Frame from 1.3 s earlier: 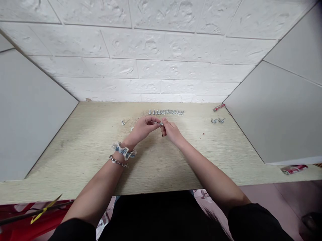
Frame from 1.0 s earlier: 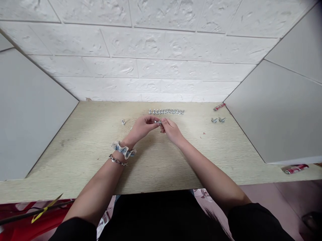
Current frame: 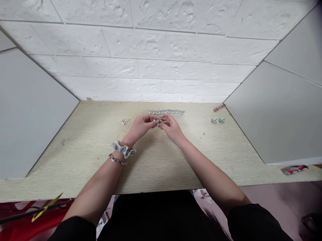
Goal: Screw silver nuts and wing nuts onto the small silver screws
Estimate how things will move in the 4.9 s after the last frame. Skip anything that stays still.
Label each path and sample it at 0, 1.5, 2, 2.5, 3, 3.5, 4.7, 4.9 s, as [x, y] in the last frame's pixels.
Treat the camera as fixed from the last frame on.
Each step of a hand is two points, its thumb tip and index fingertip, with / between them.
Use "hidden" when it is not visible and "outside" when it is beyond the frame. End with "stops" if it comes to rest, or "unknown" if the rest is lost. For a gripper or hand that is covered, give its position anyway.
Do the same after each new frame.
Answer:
left hand: [160, 122]/[160, 121] [161, 124]/[161, 123] [159, 121]/[158, 122] [140, 123]/[137, 124] [143, 124]/[142, 126] [143, 125]/[141, 126] stops
right hand: [159, 124]/[160, 118] [160, 118]/[161, 127] [158, 121]/[159, 124] [163, 118]/[164, 121] stops

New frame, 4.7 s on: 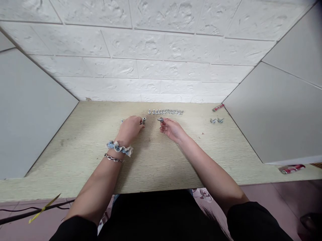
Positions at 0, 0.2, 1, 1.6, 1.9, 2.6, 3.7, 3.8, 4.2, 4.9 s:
silver washer: [162, 120] [162, 120] [156, 124] [152, 122] [134, 127] [135, 129] hidden hidden hidden hidden
left hand: [144, 126]/[141, 126] [143, 126]/[141, 126] [159, 128]/[159, 125] [154, 122]/[152, 120] [134, 126]/[132, 129] [135, 130]/[134, 131] stops
right hand: [162, 118]/[161, 120] [162, 118]/[161, 120] [156, 121]/[156, 124] [160, 119]/[160, 123] [163, 119]/[160, 123] [162, 120]/[160, 124] [161, 120]/[160, 124] [161, 120]/[160, 124] [161, 120]/[160, 123] [166, 113]/[165, 116]

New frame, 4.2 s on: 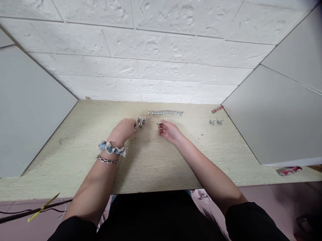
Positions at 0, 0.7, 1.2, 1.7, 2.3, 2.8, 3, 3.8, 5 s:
small silver screw: [159, 123] [164, 119] [191, 114] [184, 114] stops
small silver screw with nut and washer: [212, 122] [212, 122] [212, 122] [212, 122] [205, 120] [199, 118] [186, 116] [162, 122] [160, 123]
left hand: [134, 130]/[136, 130] [133, 131]/[135, 131] [134, 130]/[135, 131] [134, 130]/[135, 131] [135, 131]/[136, 130] [137, 127]/[135, 121] [144, 119]/[140, 116] [162, 124]/[163, 124] [161, 123]/[160, 127]
right hand: [161, 120]/[160, 124] [166, 113]/[165, 117] [188, 117]/[188, 114] [186, 115]/[183, 113] [215, 120]/[216, 116] [199, 117]/[198, 117] [185, 114]/[186, 116] [164, 115]/[162, 127] [161, 122]/[163, 128]

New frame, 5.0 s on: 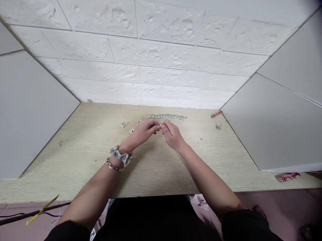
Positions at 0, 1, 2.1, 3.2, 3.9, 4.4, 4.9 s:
right hand: [161, 126]/[163, 131] [161, 123]/[161, 132] [160, 124]/[162, 133] [161, 127]/[159, 127] [161, 123]/[162, 134] [159, 128]/[157, 127] [161, 123]/[162, 134]

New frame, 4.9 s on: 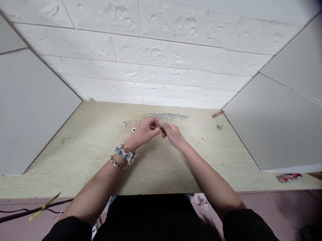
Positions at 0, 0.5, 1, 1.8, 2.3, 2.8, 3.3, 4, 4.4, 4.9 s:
right hand: [162, 121]/[163, 133] [161, 127]/[160, 125] [163, 121]/[163, 133] [164, 125]/[162, 124] [160, 126]/[160, 129] [164, 121]/[163, 132] [161, 126]/[160, 127] [162, 122]/[163, 130] [162, 127]/[160, 124] [163, 121]/[164, 132]

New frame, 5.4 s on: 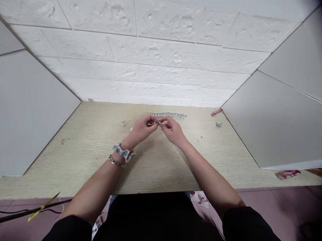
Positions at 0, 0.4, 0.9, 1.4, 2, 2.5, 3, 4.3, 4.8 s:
right hand: [163, 126]/[159, 122] [162, 120]/[163, 130] [160, 125]/[159, 122] [162, 120]/[163, 130] [163, 126]/[160, 126] [162, 120]/[162, 128] [160, 122]/[159, 127] [164, 118]/[164, 131] [162, 121]/[161, 123]

